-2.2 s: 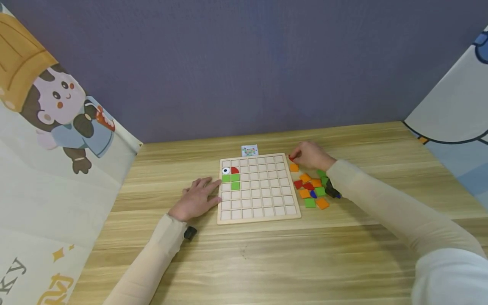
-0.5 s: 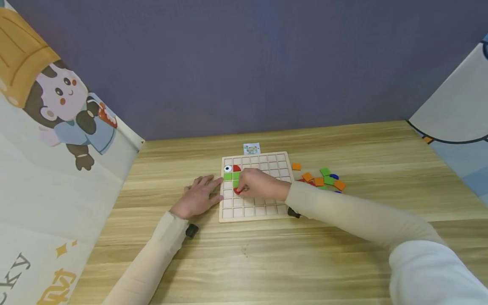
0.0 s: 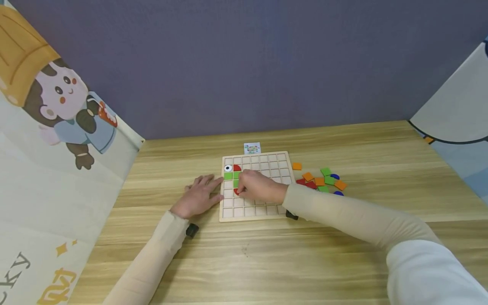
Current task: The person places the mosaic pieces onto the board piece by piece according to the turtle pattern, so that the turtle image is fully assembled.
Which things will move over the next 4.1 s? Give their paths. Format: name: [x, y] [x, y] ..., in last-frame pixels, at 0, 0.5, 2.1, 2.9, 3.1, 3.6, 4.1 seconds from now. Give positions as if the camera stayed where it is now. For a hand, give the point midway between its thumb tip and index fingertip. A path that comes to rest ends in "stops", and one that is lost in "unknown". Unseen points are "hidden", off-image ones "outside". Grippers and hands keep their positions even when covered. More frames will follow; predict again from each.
right hand: [240, 196] [242, 190] [305, 167] [305, 185] [304, 183] [302, 183] [297, 183]

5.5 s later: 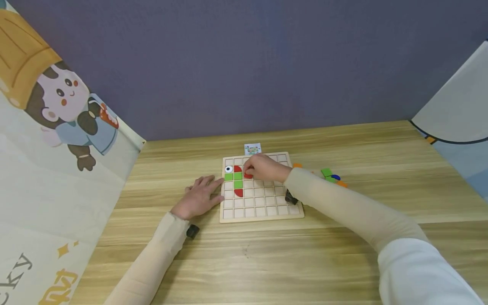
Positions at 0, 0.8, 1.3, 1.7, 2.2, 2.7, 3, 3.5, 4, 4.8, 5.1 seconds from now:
orange square tile: [297, 165] [297, 165] [297, 165] [297, 165] [297, 165] [297, 165] [297, 165] [296, 168] [297, 166] [270, 179] [259, 184]
right hand: [246, 174] [247, 178] [247, 178] [249, 176] [269, 163] [295, 163] [304, 168] [302, 171] [302, 170] [274, 182] [262, 187]

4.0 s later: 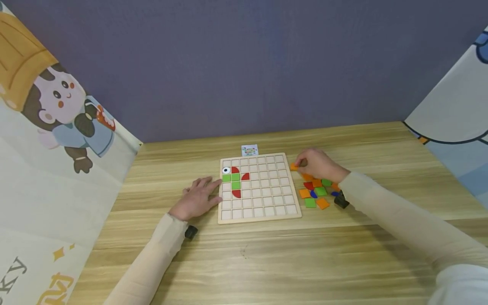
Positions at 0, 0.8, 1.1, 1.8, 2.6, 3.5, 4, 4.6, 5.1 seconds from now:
orange square tile: [294, 167] [267, 179] [256, 184] [245, 185] stops
orange square tile: [307, 177] [307, 177] [307, 177] [307, 177] [307, 177] [307, 177] [307, 177] [305, 172] [300, 169]
right hand: [299, 170] [271, 183] [260, 188] [248, 187] [251, 189] [289, 179] [310, 177] [309, 174] [305, 172]

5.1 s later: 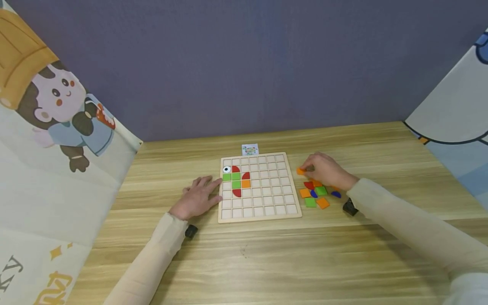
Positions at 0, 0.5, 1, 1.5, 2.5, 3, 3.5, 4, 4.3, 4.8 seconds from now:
orange square tile: [300, 171] [287, 172] [262, 191] [249, 200] [240, 202] stops
right hand: [305, 173] [290, 176] [266, 195] [252, 203] [243, 207] [243, 209] [271, 192] [304, 186] [320, 186] [322, 187]

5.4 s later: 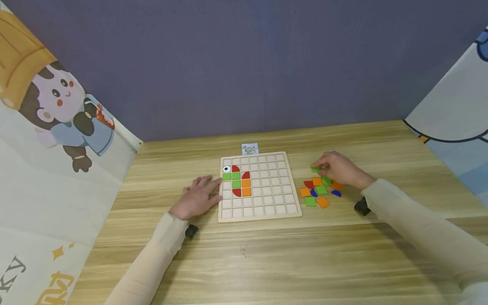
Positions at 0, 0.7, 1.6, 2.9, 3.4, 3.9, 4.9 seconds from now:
green square tile: [315, 169] [286, 169] [254, 174] stops
orange square tile: [317, 181] [317, 181] hidden hidden [316, 181] [308, 175] [259, 182]
right hand: [319, 170] [291, 172] [257, 177] [301, 179] [321, 182] [312, 179] [263, 185]

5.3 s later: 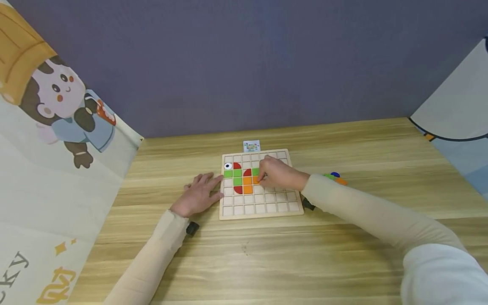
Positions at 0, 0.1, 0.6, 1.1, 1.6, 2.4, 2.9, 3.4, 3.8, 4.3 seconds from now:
green square tile: hidden hidden hidden hidden [326, 180] [319, 177] [301, 178] [272, 186] [261, 189] [257, 189]
right hand: [261, 184] [261, 185] [285, 176] [322, 179] [334, 182] [325, 181] [307, 180] [276, 189] [265, 194] [263, 194]

